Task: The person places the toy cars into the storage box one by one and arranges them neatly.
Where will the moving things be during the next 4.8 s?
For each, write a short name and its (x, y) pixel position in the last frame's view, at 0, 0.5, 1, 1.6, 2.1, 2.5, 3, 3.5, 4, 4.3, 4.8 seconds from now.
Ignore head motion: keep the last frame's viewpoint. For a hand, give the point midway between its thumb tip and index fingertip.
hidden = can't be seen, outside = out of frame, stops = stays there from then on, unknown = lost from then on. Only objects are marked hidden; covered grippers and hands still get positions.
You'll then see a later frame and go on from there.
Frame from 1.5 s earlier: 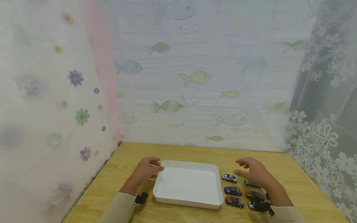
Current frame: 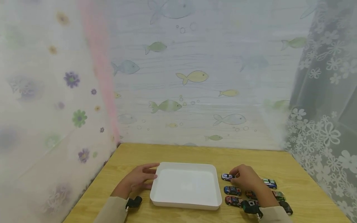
white and blue toy car: (229, 177) (229, 177) (226, 174) (217, 166) (205, 166) (195, 167) (185, 170) (177, 173) (171, 173) stops
right hand: (228, 178) (229, 178) (226, 175) (217, 167) (204, 167) (194, 169) (184, 171) (177, 174) (171, 175) stops

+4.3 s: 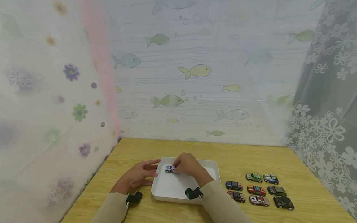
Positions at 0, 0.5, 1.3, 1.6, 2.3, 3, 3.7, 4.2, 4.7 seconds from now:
right hand: (172, 170) (171, 169) (181, 167) (190, 164) (213, 164) (231, 174) (232, 182) (232, 186) (231, 187)

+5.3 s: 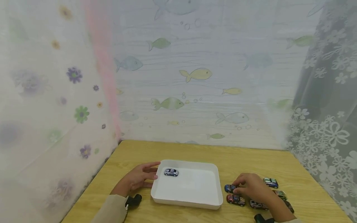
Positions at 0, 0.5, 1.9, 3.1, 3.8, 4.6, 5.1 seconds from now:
dark blue toy car: (233, 189) (230, 184) (206, 168) (178, 170) (173, 174) (170, 177) (169, 180)
right hand: (230, 190) (228, 185) (204, 170) (178, 171) (172, 174) (169, 177) (169, 179)

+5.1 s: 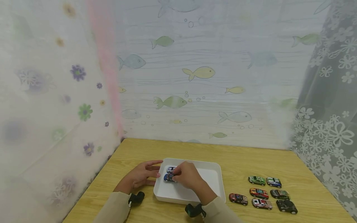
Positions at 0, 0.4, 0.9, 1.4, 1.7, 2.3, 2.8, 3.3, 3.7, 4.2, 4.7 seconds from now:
right hand: (171, 177) (171, 178) (171, 178) (171, 178) (171, 176) (182, 173) (200, 173) (219, 177) (230, 182) (232, 190) (234, 198)

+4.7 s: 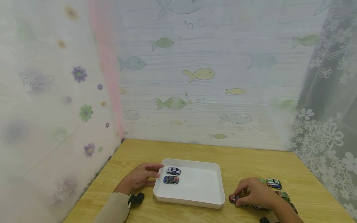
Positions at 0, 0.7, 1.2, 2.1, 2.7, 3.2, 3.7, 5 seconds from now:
red and black toy car: (238, 200) (238, 200) (238, 200) (232, 186) (218, 178) (205, 175) (194, 174) (174, 183)
right hand: (233, 199) (233, 199) (233, 199) (227, 186) (216, 177) (203, 174) (192, 173) (171, 181)

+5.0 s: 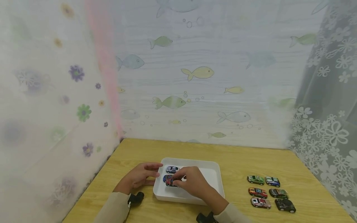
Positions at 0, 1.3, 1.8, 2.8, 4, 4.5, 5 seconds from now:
red and black toy car: (173, 182) (169, 190) (169, 190) (168, 186) stops
right hand: (170, 181) (167, 187) (166, 187) (187, 175) (231, 159) (243, 165) (251, 175)

